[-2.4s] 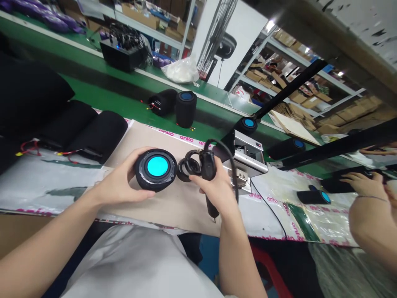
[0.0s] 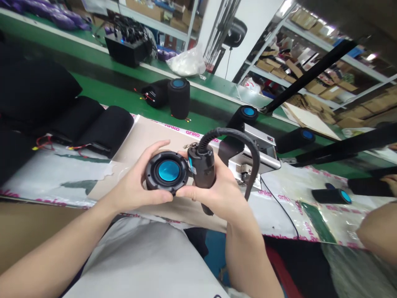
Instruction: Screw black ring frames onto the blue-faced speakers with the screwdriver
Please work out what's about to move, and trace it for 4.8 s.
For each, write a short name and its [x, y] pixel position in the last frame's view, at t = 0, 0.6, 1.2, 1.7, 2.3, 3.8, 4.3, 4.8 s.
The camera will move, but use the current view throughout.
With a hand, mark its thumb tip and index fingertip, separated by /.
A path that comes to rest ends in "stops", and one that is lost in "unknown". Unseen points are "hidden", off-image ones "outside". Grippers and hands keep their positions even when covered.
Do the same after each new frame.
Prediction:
black corded electric screwdriver: [203, 170] [202, 165] [195, 173] [196, 169] [396, 201] hidden [282, 106] [373, 155]
blue-faced black speaker: [167, 174] [168, 173] [165, 180] [166, 178] [165, 177] [213, 187] [212, 185] [210, 187]
black ring frame: [167, 172] [167, 170] [164, 178] [166, 176] [165, 176] [217, 188] [216, 186] [213, 187]
left hand: [173, 196]/[169, 144] [176, 195]/[172, 151] [176, 214]/[167, 153] [148, 195]/[171, 149] [172, 191]/[169, 157] [221, 204]/[217, 168] [222, 203]/[211, 165] [216, 201]/[214, 166]
right hand: [174, 191]/[184, 152] [174, 190]/[181, 150] [170, 198]/[177, 159] [170, 197]/[178, 151] outside unknown

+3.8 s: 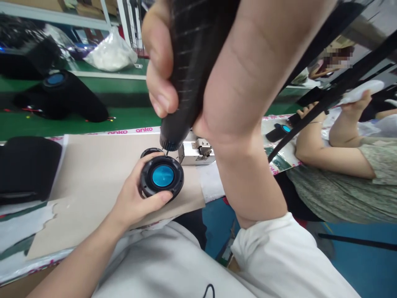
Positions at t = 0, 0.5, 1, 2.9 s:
black corded electric screwdriver: hidden [153, 68] [254, 88] [281, 89]

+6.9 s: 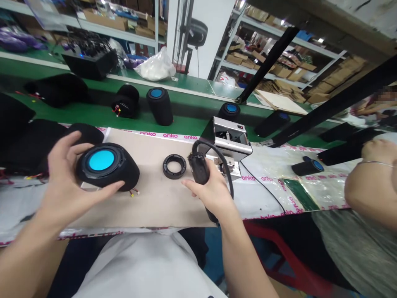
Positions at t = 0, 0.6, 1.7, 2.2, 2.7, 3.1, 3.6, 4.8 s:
black corded electric screwdriver: [202, 175] [185, 167] [174, 188] [192, 192] [190, 189] [186, 186] [217, 185] [355, 165]
blue-faced black speaker: [107, 166] [122, 179] [150, 194] [160, 191] [159, 193] [159, 193] [157, 189] [174, 185]
black ring frame: [174, 166] [170, 165] [147, 193] [158, 191] [157, 192] [157, 192] [157, 189] [173, 185]
left hand: [126, 186]/[82, 130] [128, 200]/[116, 150] [167, 216]/[140, 150] [177, 217]/[147, 155] [176, 220]/[146, 155] [174, 224]/[151, 156] [171, 212]/[160, 165] [184, 203]/[176, 163]
right hand: [181, 179]/[192, 160] [169, 169]/[181, 151] [169, 213]/[145, 172] [158, 218]/[171, 170] [160, 217]/[169, 167] [161, 216]/[166, 168] [188, 192]/[196, 162] [392, 141]/[339, 148]

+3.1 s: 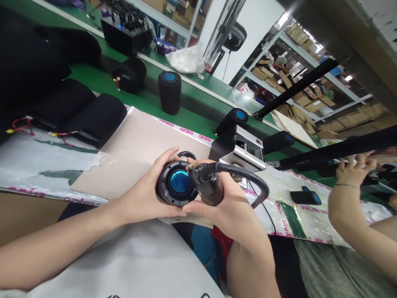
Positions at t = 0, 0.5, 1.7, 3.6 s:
black corded electric screwdriver: [208, 185] [240, 192] [385, 208] [323, 169]
blue-faced black speaker: [178, 183] [177, 179] [192, 180] [211, 184]
black ring frame: [179, 182] [178, 179] [192, 180] [212, 184]
left hand: [186, 216]/[177, 146] [187, 205]/[184, 158] [196, 199]/[200, 160] [212, 200]/[220, 166]
right hand: [179, 206]/[190, 162] [210, 190]/[222, 164] outside/[373, 189] [378, 161]/[301, 153]

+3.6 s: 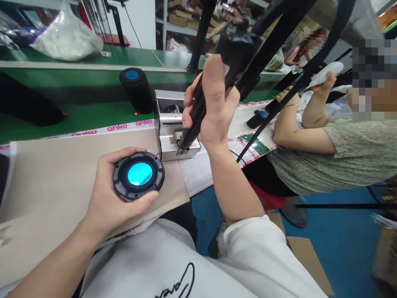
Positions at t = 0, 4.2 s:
black corded electric screwdriver: [210, 91] [230, 63]

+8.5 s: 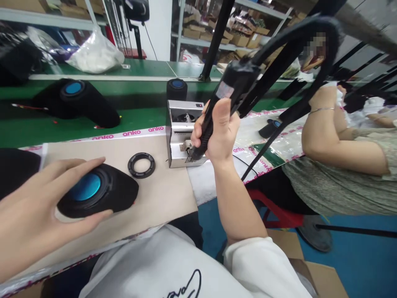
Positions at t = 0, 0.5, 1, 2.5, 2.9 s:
black corded electric screwdriver: [220, 108] [224, 104] [176, 128] [140, 163] [150, 161]
blue-faced black speaker: hidden [93, 193] [71, 200] [69, 210] [69, 209]
black ring frame: [141, 166] [141, 166] [141, 166] [137, 167] [131, 156]
right hand: [227, 102]/[207, 115] [225, 103]/[207, 114] [148, 142]/[166, 131] [132, 178]/[138, 153] [120, 175]/[137, 143]

